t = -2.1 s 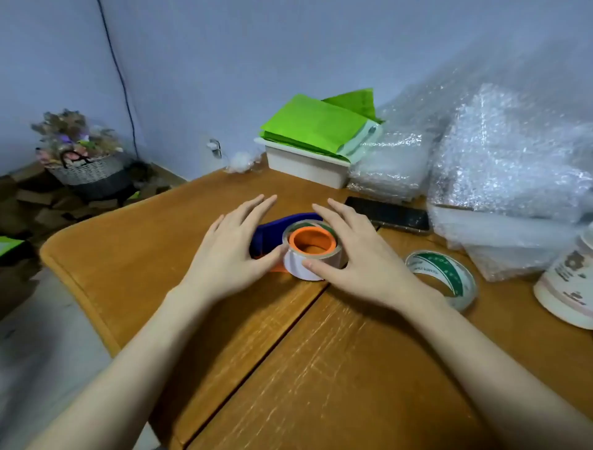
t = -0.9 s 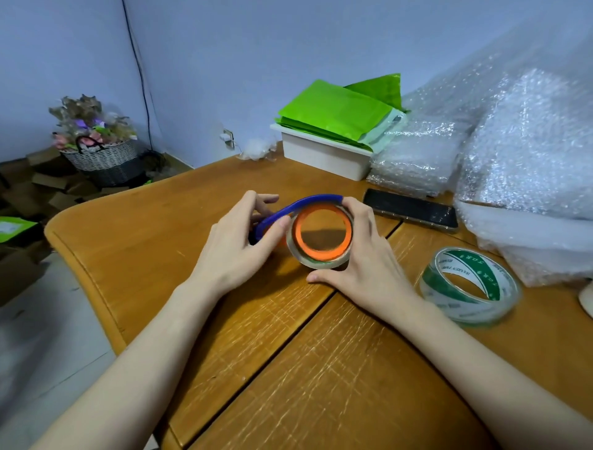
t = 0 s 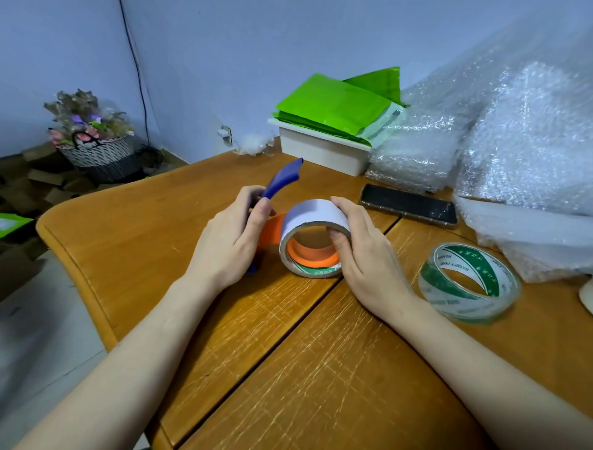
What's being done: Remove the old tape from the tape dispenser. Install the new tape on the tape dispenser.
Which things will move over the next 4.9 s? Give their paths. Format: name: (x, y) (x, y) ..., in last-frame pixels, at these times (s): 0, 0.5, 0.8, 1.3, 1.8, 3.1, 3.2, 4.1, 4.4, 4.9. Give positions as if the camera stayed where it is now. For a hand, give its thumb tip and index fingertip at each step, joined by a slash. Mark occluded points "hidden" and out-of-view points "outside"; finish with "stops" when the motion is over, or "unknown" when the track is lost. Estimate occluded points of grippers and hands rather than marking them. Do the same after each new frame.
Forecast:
blue and orange tape dispenser: (276, 225) (271, 222) (275, 219) (242, 186) (256, 192) (270, 206) (271, 206) (348, 230) (367, 249) (368, 251)
white used-up tape roll: (314, 238) (309, 242) (326, 215) (340, 210) (325, 247) (330, 219) (330, 218) (340, 216) stops
left hand: (265, 198)/(273, 192) (261, 191)/(268, 190) (255, 188)/(261, 188) (200, 161)/(214, 178) (211, 165)/(233, 173) (240, 180)/(251, 178) (240, 180)/(251, 179) (332, 192)/(325, 184) (356, 209)/(343, 199) (356, 216)/(342, 202)
right hand: (330, 226)/(327, 195) (326, 216)/(322, 193) (351, 178)/(339, 165) (369, 179)/(349, 180) (349, 220)/(339, 220) (342, 220)/(338, 217) (342, 221)/(338, 215) (441, 252)/(444, 216) (434, 285)/(441, 233) (444, 304)/(437, 243)

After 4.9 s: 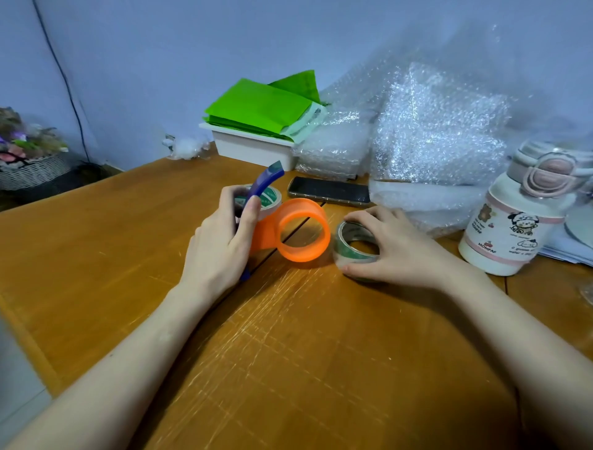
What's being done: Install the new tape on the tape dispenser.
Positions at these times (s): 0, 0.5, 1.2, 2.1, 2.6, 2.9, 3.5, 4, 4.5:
blue and orange tape dispenser: (274, 228) (260, 227) (254, 235) (256, 237) (263, 238) (267, 241) (272, 244) (273, 244) (271, 256)
clear tape roll with green-printed core: (359, 249) (328, 201) (286, 229) (286, 231) (295, 239) (299, 248) (302, 250) (306, 251) (304, 257)
left hand: (256, 198)/(254, 189) (239, 188)/(244, 194) (240, 189)/(245, 196) (260, 200)/(268, 218) (255, 201)/(267, 210) (265, 221)/(269, 213) (264, 229)/(264, 211) (264, 231)/(258, 206) (259, 221)/(261, 213)
right hand: (341, 265)/(341, 218) (306, 233)/(319, 160) (272, 274)/(266, 200) (280, 278)/(273, 169) (274, 269)/(289, 187) (276, 262)/(294, 194) (280, 271)/(289, 211) (300, 268)/(305, 261) (287, 254)/(295, 258)

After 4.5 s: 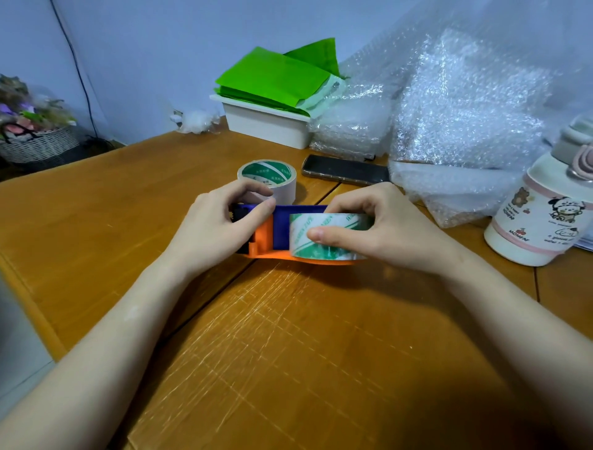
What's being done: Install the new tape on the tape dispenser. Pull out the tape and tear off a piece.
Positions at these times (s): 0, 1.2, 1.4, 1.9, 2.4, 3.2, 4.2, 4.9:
clear tape roll with green-printed core: (326, 236) (321, 229) (320, 228) (319, 227) (318, 228) stops
left hand: (274, 197)/(276, 189) (299, 196)/(316, 212) (309, 196)/(320, 213) (309, 197)/(321, 208) (304, 201)/(317, 209) (298, 203)/(318, 207) (304, 194)/(319, 209) (304, 199)/(321, 201)
right hand: (306, 232)/(314, 237) (323, 206)/(318, 236) (322, 202)/(321, 237) (325, 211)/(329, 235) (322, 216)/(322, 235) (334, 211)/(327, 232) (337, 214)/(323, 231) (329, 216)/(313, 225)

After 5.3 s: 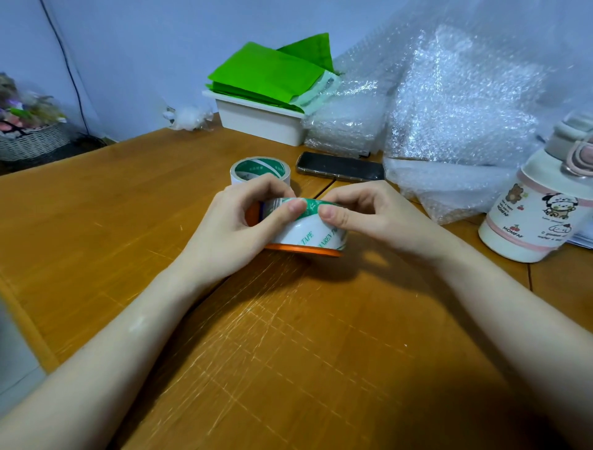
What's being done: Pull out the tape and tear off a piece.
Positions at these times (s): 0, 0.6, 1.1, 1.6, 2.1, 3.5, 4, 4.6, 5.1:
blue and orange tape dispenser: (276, 242) (282, 246) (279, 249) (281, 248) (270, 232) (279, 249) stops
clear tape roll with green-printed core: (305, 224) (316, 219) (312, 222) (317, 220) (316, 224) (310, 222) (308, 221) (308, 218) (307, 216)
left hand: (305, 196)/(302, 206) (288, 196)/(312, 191) (299, 199)/(308, 195) (289, 198)/(306, 197) (319, 232)/(300, 205) (304, 194)/(310, 202) (292, 191)/(307, 195) (292, 196)/(312, 191) (283, 184)/(300, 200)
right hand: (314, 211)/(303, 223) (327, 208)/(312, 222) (318, 203)/(310, 226) (328, 209)/(313, 220) (323, 219)/(313, 227) (330, 223)/(309, 227) (339, 223)/(307, 224) (320, 221)/(306, 223) (322, 223)/(310, 223)

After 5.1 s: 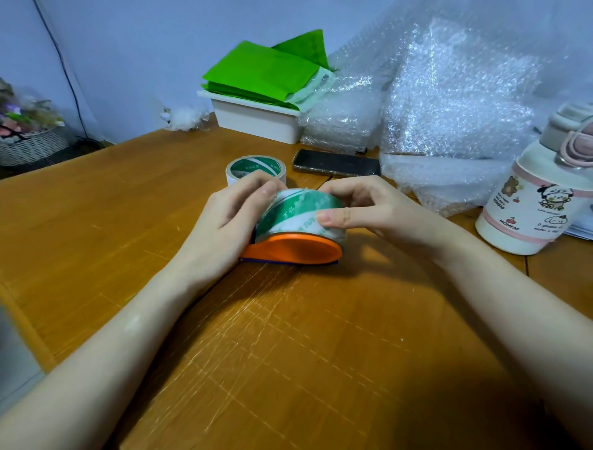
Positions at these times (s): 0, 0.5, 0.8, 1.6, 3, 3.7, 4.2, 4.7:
blue and orange tape dispenser: (274, 246) (279, 245) (281, 244) (282, 246) (285, 242) (286, 242) (291, 241) (286, 236)
clear tape roll with green-printed core: (301, 213) (311, 215) (311, 216) (312, 220) (315, 216) (316, 216) (327, 217) (319, 218)
left hand: (276, 182)/(293, 197) (296, 204)/(294, 186) (291, 195)/(272, 207) (292, 192)/(282, 210) (293, 199)/(282, 204) (290, 198)/(279, 222) (274, 183)/(271, 219) (258, 178)/(269, 207)
right hand: (315, 220)/(304, 220) (312, 213)/(313, 221) (305, 217)/(315, 224) (292, 225)/(313, 231) (312, 212)/(303, 225) (312, 209)/(304, 222) (309, 205)/(307, 222) (321, 208)/(306, 224)

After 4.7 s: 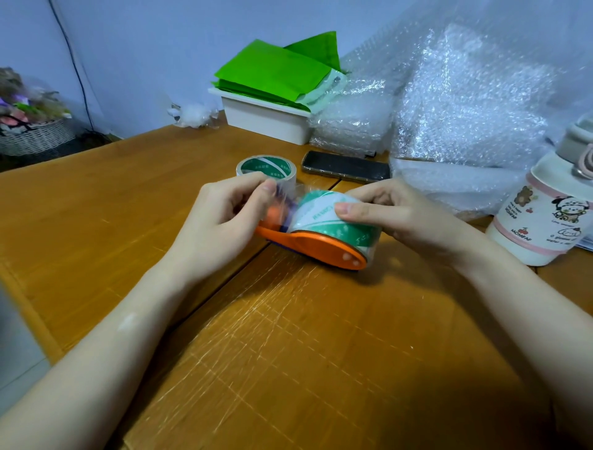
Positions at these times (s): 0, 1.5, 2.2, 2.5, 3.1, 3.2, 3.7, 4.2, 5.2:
blue and orange tape dispenser: (298, 238) (316, 231) (315, 231) (314, 231) (314, 232) (317, 233) (320, 232) (323, 228) (321, 226)
clear tape roll with green-printed core: (333, 221) (360, 218) (359, 218) (358, 219) (357, 220) (363, 221) (365, 224) (368, 218) (369, 218)
left hand: (274, 179)/(282, 208) (269, 176)/(266, 195) (287, 191)/(251, 206) (283, 192)/(280, 166) (272, 180)/(276, 188) (270, 180)/(274, 188) (265, 179)/(265, 191) (258, 178)/(257, 189) (255, 176)/(252, 188)
right hand: (336, 211)/(319, 227) (352, 209)/(342, 228) (349, 208)/(340, 228) (349, 206)/(337, 225) (344, 208)/(341, 230) (342, 210)/(344, 233) (351, 216)/(347, 235) (351, 206)/(346, 228) (353, 208)/(353, 229)

